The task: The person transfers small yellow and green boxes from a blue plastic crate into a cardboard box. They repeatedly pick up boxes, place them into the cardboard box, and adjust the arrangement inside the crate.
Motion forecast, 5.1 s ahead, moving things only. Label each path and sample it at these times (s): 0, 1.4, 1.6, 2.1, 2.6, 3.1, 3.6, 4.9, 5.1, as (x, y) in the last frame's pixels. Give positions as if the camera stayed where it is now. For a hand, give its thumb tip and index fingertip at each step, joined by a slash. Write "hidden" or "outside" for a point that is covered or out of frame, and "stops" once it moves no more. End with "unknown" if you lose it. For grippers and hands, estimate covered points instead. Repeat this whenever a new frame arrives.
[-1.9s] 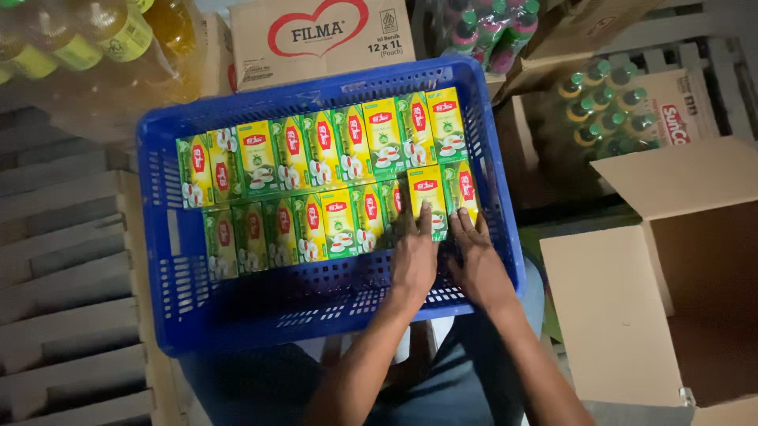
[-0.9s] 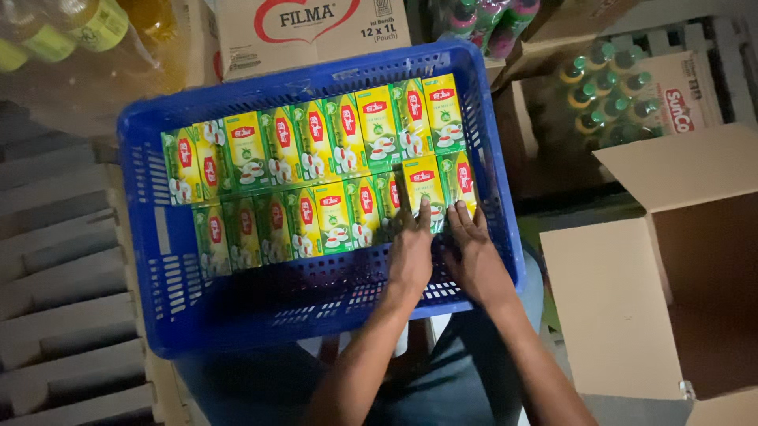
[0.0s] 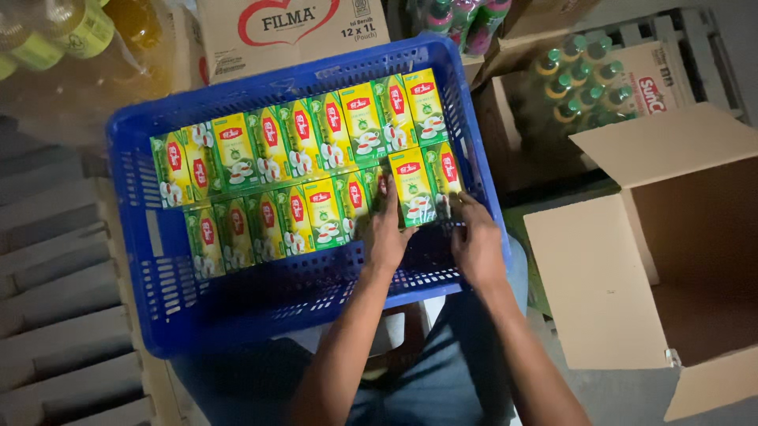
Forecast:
yellow and green tea box: hidden (603, 209) (603, 209) (600, 211) (615, 220) (665, 226) outside (360, 236) (367, 217)
left hand: (413, 226)/(387, 174) (627, 277)/(664, 247) (624, 279)/(641, 251) (589, 277)/(614, 252) (609, 280)/(627, 245) (650, 288)/(690, 251) (589, 313)/(601, 282) (361, 235)/(338, 209) (365, 219)/(344, 198)
right hand: (457, 230)/(446, 208) (658, 258)/(677, 261) (629, 230)/(629, 211) (585, 214)/(580, 203) (609, 223)/(606, 219) (638, 240)/(664, 224) (723, 243)/(742, 257) (429, 245)/(435, 220) (425, 250)/(425, 214)

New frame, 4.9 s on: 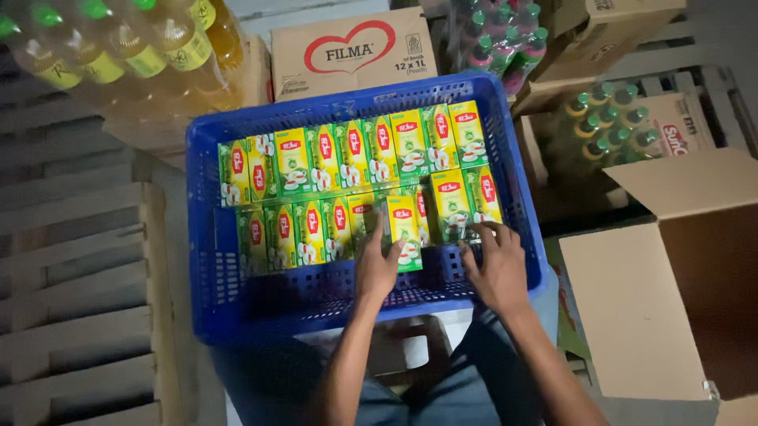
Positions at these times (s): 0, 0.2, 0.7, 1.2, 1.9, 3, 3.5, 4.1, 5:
yellow and green tea box: (404, 232) (408, 220) (423, 208) stops
left hand: (401, 236)/(379, 211) (403, 224)/(383, 205) (414, 211)/(398, 192) (414, 207)/(400, 194) (427, 240)/(395, 184) (426, 242)/(398, 192) (431, 251)/(392, 194) (558, 262)/(568, 232) (629, 330)/(668, 286)
right hand: (464, 251)/(471, 228) (459, 256)/(461, 223) (453, 262)/(448, 217) (454, 263)/(446, 217) (478, 243)/(446, 214) (484, 238)/(460, 202) (469, 240)/(463, 198) (669, 294)/(666, 270) (628, 306)/(627, 316)

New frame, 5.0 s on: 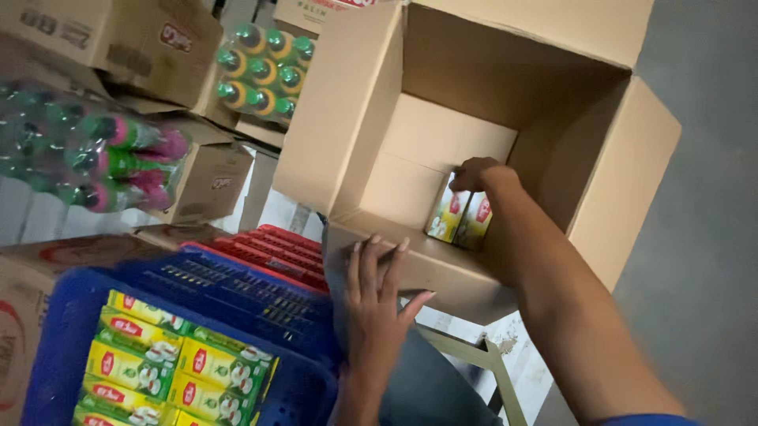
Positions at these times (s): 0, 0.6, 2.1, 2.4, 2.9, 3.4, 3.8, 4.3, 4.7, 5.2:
yellow and green tea box: (448, 207) (446, 207) (424, 168) (404, 225) (284, 359) outside outside outside outside (205, 421)
left hand: (434, 294)/(403, 246) (431, 286)/(400, 252) (430, 355)/(395, 300) (407, 412)/(372, 372) outside outside outside outside outside (245, 421)/outside
right hand: (456, 190)/(468, 189) (425, 193)/(450, 167) (446, 193)/(433, 143) (427, 227)/(447, 168) (290, 314)/(277, 290) outside outside/(197, 424) (267, 421)/(211, 422) (272, 402)/(202, 409) (254, 390)/(192, 404)

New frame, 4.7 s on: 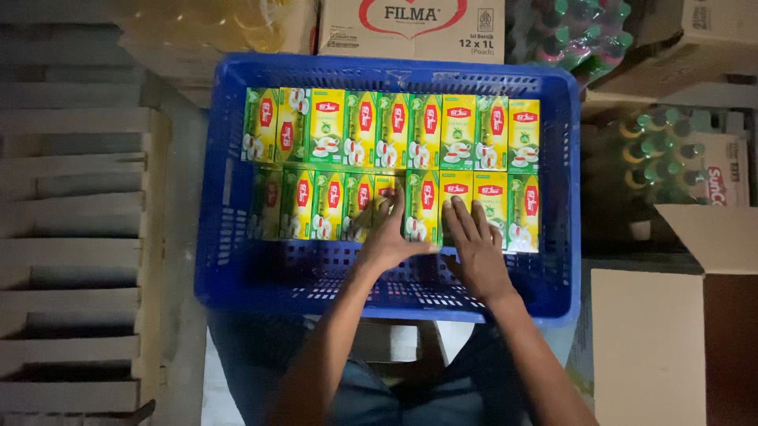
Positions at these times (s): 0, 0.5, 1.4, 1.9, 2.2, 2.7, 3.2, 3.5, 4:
left hand: (441, 249)/(400, 181) (407, 236)/(417, 183) (411, 236)/(419, 184) (413, 242)/(419, 184) (420, 258)/(417, 183) (418, 250)/(427, 188) (414, 231)/(447, 198) stops
right hand: (450, 259)/(445, 206) (458, 240)/(446, 196) (455, 227)/(443, 192) (456, 229)/(444, 191) (464, 238)/(449, 189) (468, 256)/(459, 194) (495, 236)/(477, 196) (502, 237)/(483, 200) (503, 243)/(483, 199)

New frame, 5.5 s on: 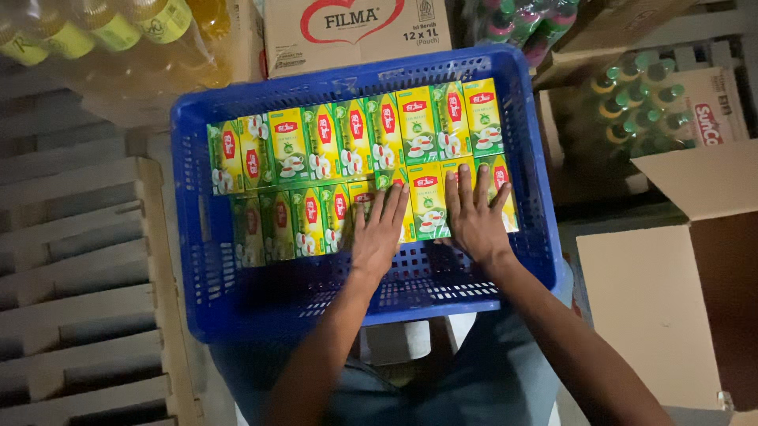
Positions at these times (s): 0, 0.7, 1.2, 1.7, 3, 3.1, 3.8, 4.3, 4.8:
yellow and green tea box: hidden hidden hidden hidden hidden (731, 331) (615, 325) (616, 318) (610, 305)
left hand: (394, 240)/(407, 189) (396, 239)/(408, 189) (396, 236)/(408, 187) (396, 241)/(407, 189) (552, 256)/(568, 230) (588, 259)/(609, 234) (651, 327)/(687, 283) (639, 322)/(670, 285) (646, 322)/(677, 284)
right hand: (444, 240)/(450, 175) (446, 241)/(446, 173) (443, 239)/(434, 176) (445, 239)/(432, 178) outside/(757, 288) outside (640, 298)/(635, 309) (648, 294)/(662, 303) (635, 276)/(648, 293)

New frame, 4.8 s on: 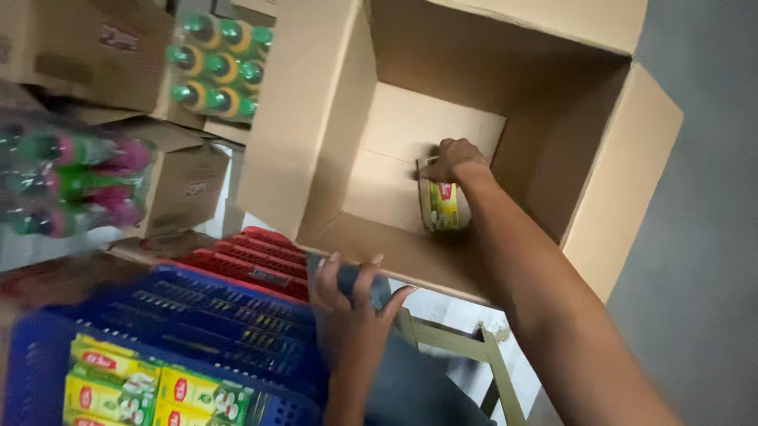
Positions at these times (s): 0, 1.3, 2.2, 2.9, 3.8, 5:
yellow and green tea box: (442, 199) (254, 328) outside outside outside (215, 423)
left hand: (412, 289)/(372, 263) outside outside outside outside (256, 424)/outside
right hand: (415, 175)/(447, 155) (302, 355)/(319, 297) outside outside outside outside

